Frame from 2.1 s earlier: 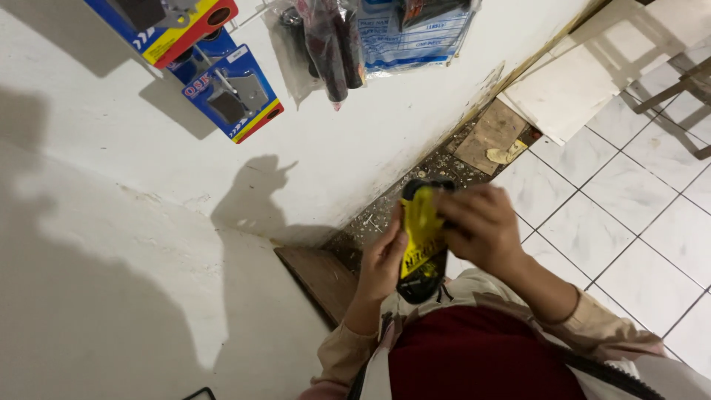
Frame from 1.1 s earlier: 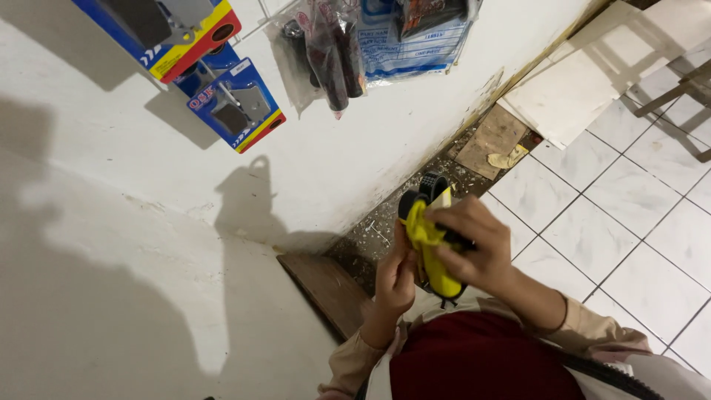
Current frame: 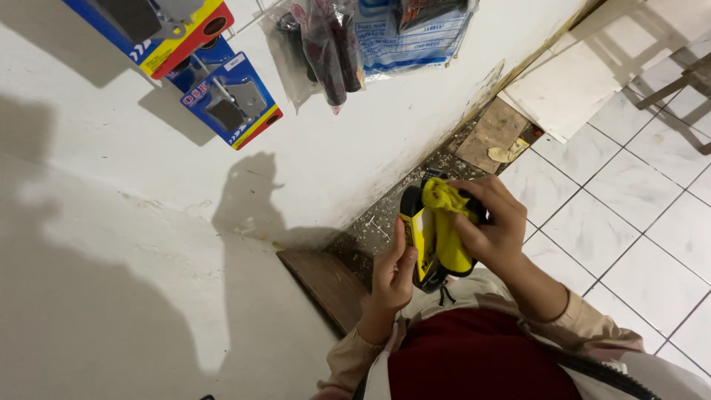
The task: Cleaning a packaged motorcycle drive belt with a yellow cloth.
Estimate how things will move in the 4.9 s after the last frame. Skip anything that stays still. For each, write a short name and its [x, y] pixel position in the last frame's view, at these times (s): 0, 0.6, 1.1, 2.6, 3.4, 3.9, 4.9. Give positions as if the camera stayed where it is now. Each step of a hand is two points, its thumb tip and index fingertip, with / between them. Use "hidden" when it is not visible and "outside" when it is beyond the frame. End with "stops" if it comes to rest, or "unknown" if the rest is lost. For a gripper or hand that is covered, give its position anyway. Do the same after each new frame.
black drive belt in yellow sleeve: [425, 237] [425, 233] [419, 220] [413, 227] [409, 220] [403, 220] [386, 216]
yellow cloth with black edging: [450, 222] [461, 214] [419, 255] [437, 241] [420, 272] [423, 278] [434, 266]
left hand: [414, 249]/[399, 219] [410, 248]/[396, 218] [401, 245]/[387, 214] [398, 244]/[381, 214] [389, 241]/[367, 213] [384, 242]/[360, 214] [368, 238]/[343, 213]
right hand: [458, 213]/[458, 182] [466, 205]/[470, 174] [419, 259]/[416, 230] [439, 226]/[438, 200] [422, 274]/[409, 247] [423, 284]/[414, 256] [435, 268]/[424, 240]

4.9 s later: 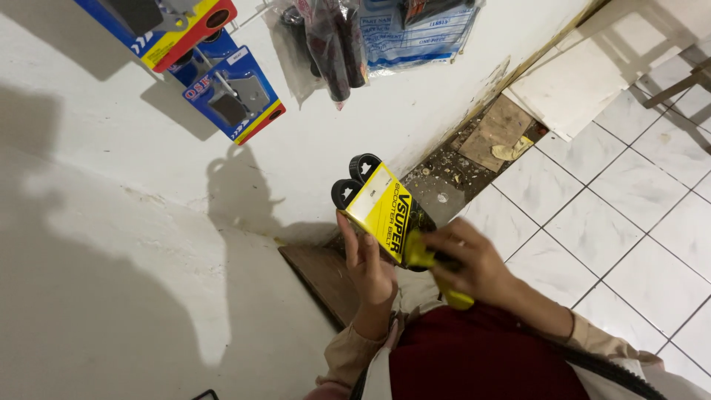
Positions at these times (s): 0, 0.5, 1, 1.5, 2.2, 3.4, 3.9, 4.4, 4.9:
yellow cloth with black edging: [434, 264] [433, 279] [429, 285] [427, 280] [420, 293] [449, 264] [424, 281] [460, 252] [423, 285]
left hand: [368, 236]/[343, 210] [373, 236]/[350, 211] [372, 236]/[347, 211] [364, 236]/[338, 212] [363, 235]/[337, 213] [349, 234]/[331, 207] [362, 236]/[340, 212] [360, 233]/[343, 205] [355, 237]/[332, 215]
right hand: [435, 266]/[424, 238] [431, 278]/[421, 252] [426, 290]/[415, 261] [431, 290]/[419, 261] [421, 299]/[407, 272] [451, 270]/[440, 242] [425, 291]/[413, 262] [455, 249]/[449, 220] [423, 299]/[412, 266]

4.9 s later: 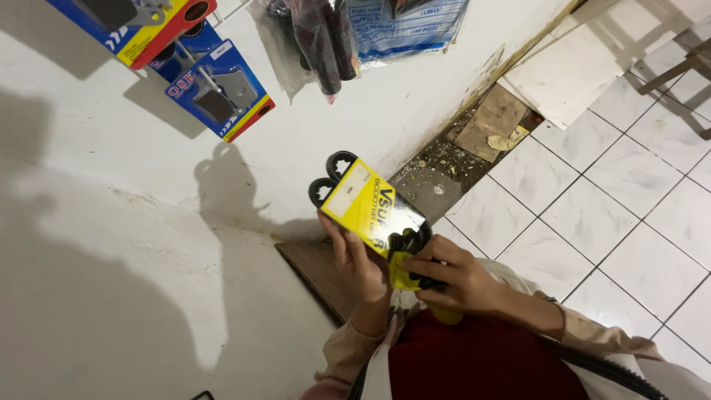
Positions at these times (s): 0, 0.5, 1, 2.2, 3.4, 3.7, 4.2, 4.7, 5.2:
black drive belt in yellow sleeve: [371, 211] [374, 213] [363, 212] [380, 211] [406, 226] [385, 214] [392, 219] [394, 228] [387, 228]
yellow cloth with black edging: [418, 280] [448, 261] [432, 274] [421, 275] [436, 231] [431, 266] [440, 239] [448, 251] [433, 287]
left hand: [348, 233]/[325, 211] [346, 233]/[328, 206] [338, 234]/[316, 210] [359, 236]/[335, 210] [387, 246]/[371, 217] [362, 233]/[345, 203] [366, 230]/[352, 199] [360, 227]/[356, 197] [359, 211]/[372, 189]
right hand: [418, 294]/[407, 262] [446, 265]/[435, 235] [433, 285]/[421, 255] [418, 283]/[409, 254] [436, 224]/[437, 192] [428, 266]/[423, 237] [442, 226]/[439, 201] [449, 239]/[447, 214] [437, 299]/[423, 268]

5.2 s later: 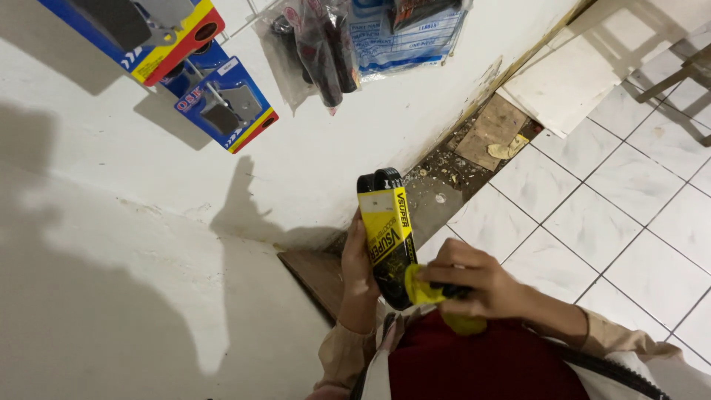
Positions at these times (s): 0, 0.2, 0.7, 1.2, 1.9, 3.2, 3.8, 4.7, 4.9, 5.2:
black drive belt in yellow sleeve: [389, 236] [392, 236] [401, 247] [376, 229] [391, 245] [419, 239] [421, 250] [422, 250] [423, 249] [417, 249]
yellow cloth with black edging: [434, 293] [429, 296] [452, 250] [404, 311] [444, 281] [429, 262] [438, 239] [438, 247] [454, 225] [444, 243]
left hand: [360, 219]/[374, 198] [366, 221]/[378, 203] [379, 227]/[392, 207] [359, 227]/[376, 217] [383, 232]/[409, 218] [388, 240]/[411, 227] [400, 251]/[419, 227] [399, 253]/[417, 228] [401, 253]/[416, 228] [390, 249]/[407, 230]
right hand: [438, 305]/[424, 274] [438, 310]/[421, 281] [438, 249]/[433, 217] [422, 325]/[401, 301] [453, 284]/[434, 255] [424, 283]/[413, 252] [432, 241]/[433, 210] [436, 253]/[432, 223] [456, 215]/[455, 183] [445, 239]/[445, 218]

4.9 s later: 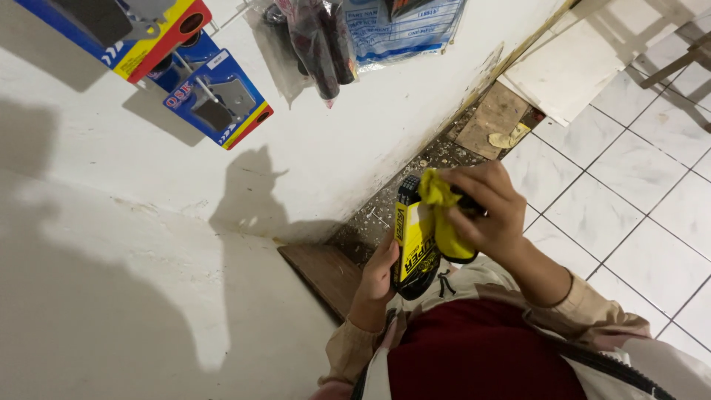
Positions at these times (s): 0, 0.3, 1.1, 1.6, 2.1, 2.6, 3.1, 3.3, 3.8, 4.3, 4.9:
black drive belt in yellow sleeve: [418, 239] [411, 239] [404, 237] [404, 238] [379, 224] [397, 235] [405, 238] [407, 238] [406, 240] [401, 225] [410, 231]
yellow cloth with black edging: [448, 214] [438, 233] [439, 226] [457, 216] [418, 279] [441, 238] [445, 221] [437, 234] [435, 229] [400, 290] [422, 248]
left hand: [395, 243]/[411, 217] [384, 239]/[401, 219] [375, 241]/[396, 214] [368, 239]/[394, 225] [344, 224]/[367, 207] [360, 232]/[388, 222] [375, 237]/[405, 218] [372, 237]/[401, 222] [375, 238]/[402, 219] [365, 227]/[395, 214] [380, 234]/[401, 216]
right hand: [450, 204]/[448, 172] [438, 228]/[438, 207] [441, 223]/[439, 197] [455, 208]/[454, 177] [434, 295]/[416, 272] [442, 241]/[433, 217] [447, 212]/[442, 202] [432, 242]/[431, 219] [431, 228]/[432, 203] [416, 309]/[397, 284] [421, 265]/[412, 233]

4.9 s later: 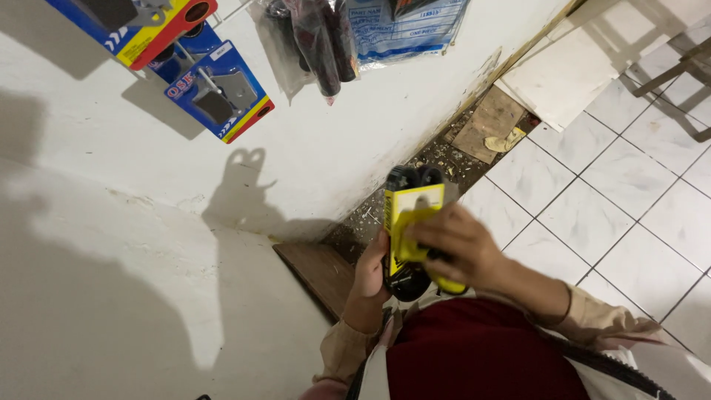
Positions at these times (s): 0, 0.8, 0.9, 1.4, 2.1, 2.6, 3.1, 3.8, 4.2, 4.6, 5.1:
black drive belt in yellow sleeve: [411, 230] [418, 232] [407, 222] [412, 227] [392, 218] [399, 222] [399, 232] [390, 224] [386, 221] [386, 220] [371, 218]
yellow cloth with black edging: [424, 247] [437, 237] [421, 253] [434, 234] [414, 268] [415, 262] [422, 218] [408, 237] [407, 257] [406, 248] [433, 252]
left hand: [382, 233]/[402, 215] [394, 237]/[415, 218] [379, 228]/[403, 211] [391, 231]/[406, 208] [363, 226]/[387, 203] [371, 233]/[398, 213] [373, 232]/[389, 209] [364, 228]/[377, 207] [360, 223]/[379, 204] [365, 224]/[378, 204] [349, 228]/[365, 202]
right hand: [423, 263]/[415, 232] [431, 245]/[427, 214] [417, 276]/[410, 242] [428, 241]/[426, 208] [413, 280]/[402, 255] [413, 277]/[404, 247] [417, 215]/[412, 181] [407, 248]/[394, 220] [412, 272]/[399, 248] [412, 259]/[398, 236] [425, 254]/[412, 230]

